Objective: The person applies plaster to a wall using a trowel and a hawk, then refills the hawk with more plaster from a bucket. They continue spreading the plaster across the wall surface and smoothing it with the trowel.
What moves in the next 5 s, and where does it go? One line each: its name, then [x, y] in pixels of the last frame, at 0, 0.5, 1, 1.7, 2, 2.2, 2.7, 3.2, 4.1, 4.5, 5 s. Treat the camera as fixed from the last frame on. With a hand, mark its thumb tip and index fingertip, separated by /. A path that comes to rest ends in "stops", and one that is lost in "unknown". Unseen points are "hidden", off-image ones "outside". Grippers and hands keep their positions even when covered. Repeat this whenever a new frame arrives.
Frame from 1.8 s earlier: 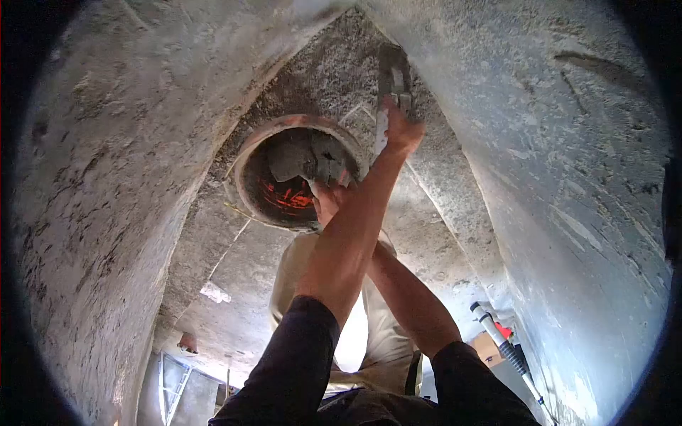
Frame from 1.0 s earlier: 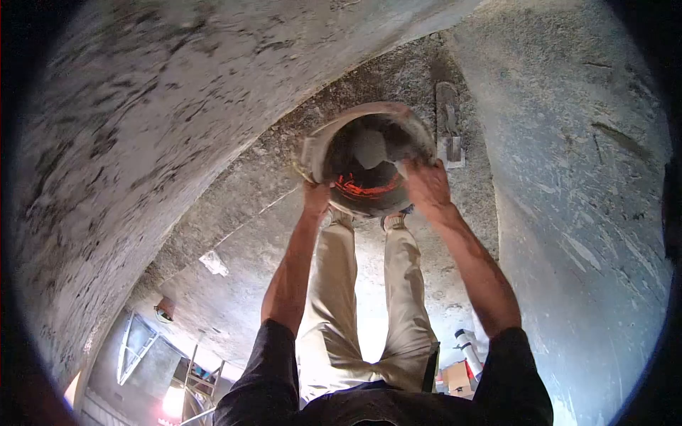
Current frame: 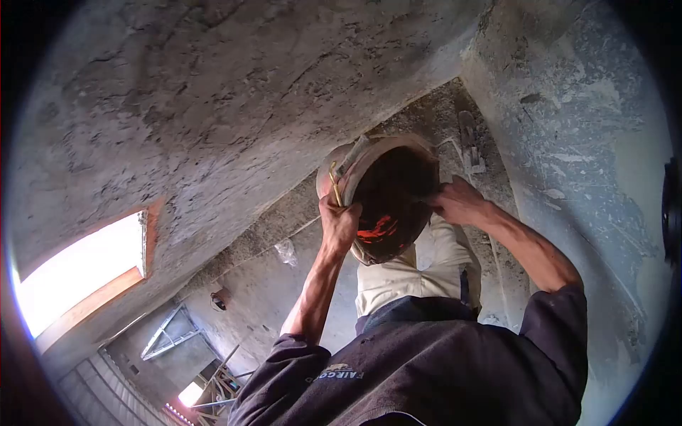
mortar-crusted orange bucket: [379, 197] [349, 205] [333, 214] [352, 198] [365, 189] [358, 207] [355, 182] [357, 193] [340, 187] [366, 178] [361, 181]
pointed trowel with wooden handle: [418, 198] [390, 215] [349, 242] [395, 242] [503, 157] [577, 42] hidden hidden hidden outside hidden
left hand: [354, 207]/[354, 173] [309, 254]/[309, 217] [265, 281]/[257, 228] [261, 225]/[265, 206] [308, 218]/[308, 187] [300, 230]/[298, 191] [297, 203]/[293, 171] [304, 206]/[302, 173] [286, 199]/[282, 167] [318, 182]/[319, 159] [308, 187]/[308, 157]
right hand: [438, 207]/[431, 202] [415, 230]/[399, 217] [393, 247]/[370, 234] [435, 289]/[442, 264] [484, 259]/[509, 213] [567, 107]/[570, 83] unknown

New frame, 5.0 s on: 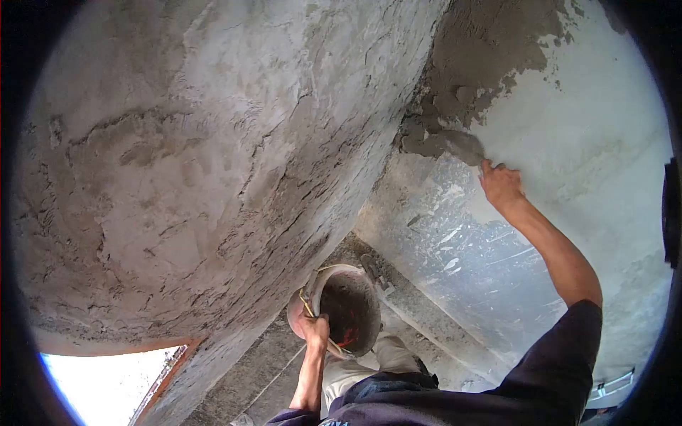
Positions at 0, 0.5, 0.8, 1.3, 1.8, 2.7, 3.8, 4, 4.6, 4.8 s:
mortar-crusted orange bucket: [339, 310] [349, 304] [368, 296] [384, 292] [381, 296] [377, 300] [378, 297] [375, 295] [376, 297] [382, 296]
pointed trowel with wooden handle: [470, 151] [416, 263] [399, 288] [403, 292] [390, 307] [450, 194] [434, 229] [403, 289] [394, 308] [393, 311]
left hand: [320, 315]/[314, 295] [319, 311]/[310, 290] [341, 309]/[341, 301] [372, 300]/[363, 282] [369, 317]/[357, 298] [361, 320]/[354, 313] [363, 313]/[354, 304] [362, 313]/[352, 300] [365, 315]/[352, 296] [369, 315]/[361, 298]
right hand: [484, 179]/[489, 164] [440, 293]/[445, 278] [418, 291]/[412, 280] [409, 297]/[401, 293] [397, 317]/[385, 311] [446, 224]/[444, 216] [448, 260]/[446, 248] [429, 288]/[419, 277] [403, 314]/[398, 311] [397, 321]/[393, 321]

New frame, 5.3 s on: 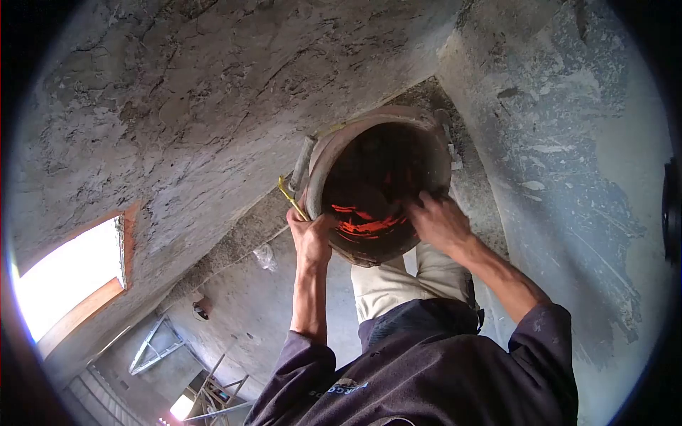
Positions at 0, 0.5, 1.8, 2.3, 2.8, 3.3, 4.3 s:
mortar-crusted orange bucket: [376, 185] [362, 180] [385, 173] [378, 161] [372, 155] [375, 142] [324, 160]
pointed trowel with wooden handle: [392, 204] [387, 188] [422, 194] [403, 195] [389, 184] stops
long flat finishing trowel: [450, 144] [450, 144] [450, 144] [450, 144] [450, 144] [445, 137] [561, 13]
left hand: [334, 217]/[330, 201] [321, 216]/[317, 203] [345, 191]/[344, 181] [346, 165]/[345, 152] [342, 157]/[338, 153] [363, 167]/[361, 171] [332, 192]/[329, 195]
right hand: [416, 220]/[409, 202] [421, 222]/[422, 209] [422, 237]/[428, 214] [424, 177]/[424, 176] [405, 161]/[406, 157] [443, 149]/[458, 143] [565, 30]/[578, 20]

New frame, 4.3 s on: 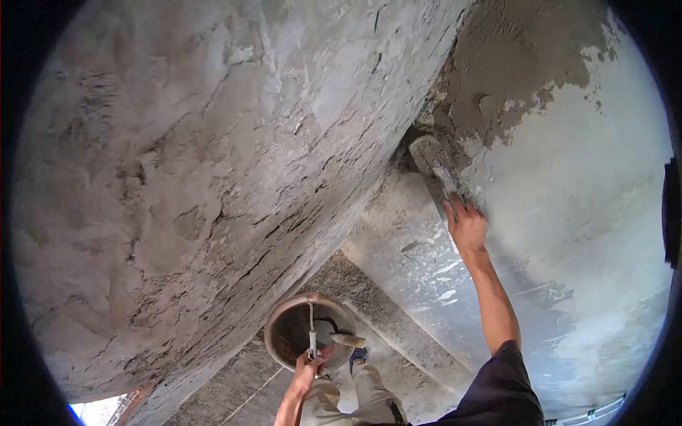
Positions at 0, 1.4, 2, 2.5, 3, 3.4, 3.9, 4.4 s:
mortar-crusted orange bucket: [310, 334] [295, 350] [302, 359] [294, 355] [295, 353] [299, 358] [300, 356] [294, 356]
long flat finishing trowel: [441, 186] [475, 176] [448, 207] [433, 206] [498, 185] [444, 243] [427, 216] [490, 144]
left hand: [325, 355]/[322, 358] [309, 367]/[306, 372] [312, 370]/[311, 374] [307, 369]/[305, 371] [309, 365]/[308, 369] [311, 370]/[308, 375] [310, 367]/[308, 372] [311, 364]/[308, 371]
right hand: [449, 205]/[455, 195] [467, 200]/[475, 189] [454, 225]/[460, 215] [433, 222]/[435, 221] [493, 204]/[501, 196] [452, 256]/[454, 252] [436, 230]/[440, 225] [491, 170]/[495, 156]

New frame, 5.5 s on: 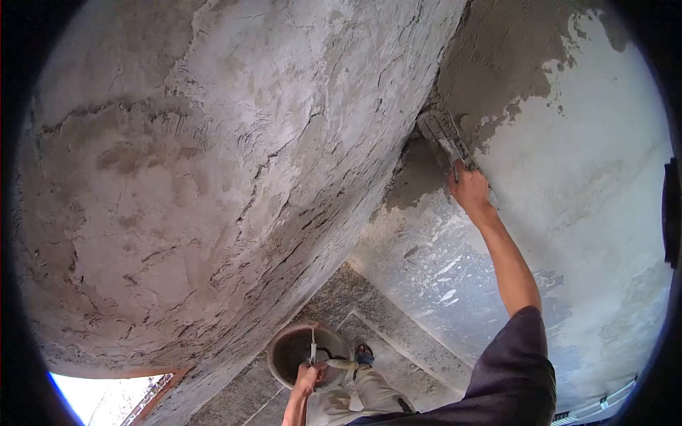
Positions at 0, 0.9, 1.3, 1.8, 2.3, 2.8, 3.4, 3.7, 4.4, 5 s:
long flat finishing trowel: [453, 154] [469, 228] [487, 180] [442, 225] [456, 236] [449, 172] [508, 152] [475, 219] [466, 201] [510, 207]
right hand: [453, 175]/[457, 170] [460, 240]/[465, 231] [487, 192]/[498, 183] [440, 237]/[447, 226] [451, 242]/[452, 232] [454, 181]/[461, 177] [503, 166]/[512, 149] [473, 225]/[479, 213] [464, 211]/[471, 199] [504, 215]/[509, 196]

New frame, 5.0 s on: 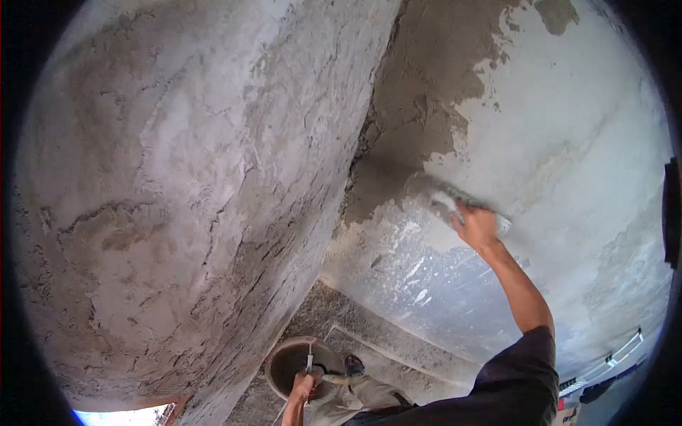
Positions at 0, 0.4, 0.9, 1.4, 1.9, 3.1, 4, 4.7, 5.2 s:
long flat finishing trowel: [458, 207] [420, 169] [467, 142] [463, 133] [425, 223] [387, 245] [391, 216] [403, 100] [418, 108]
left hand: [317, 373]/[316, 378] [318, 372]/[316, 377] [320, 370]/[318, 376] [323, 371]/[320, 377] [321, 370]/[320, 379] [322, 383]/[322, 391] [332, 383]/[328, 384] [335, 376]/[334, 379] [330, 371]/[330, 375]
right hand: [453, 215]/[455, 197] [427, 183]/[434, 174] [461, 164]/[467, 151] [471, 135]/[478, 123] [430, 225]/[434, 209] [393, 258]/[391, 253] [399, 227]/[397, 220] [410, 106]/[410, 104] [430, 130]/[434, 124]

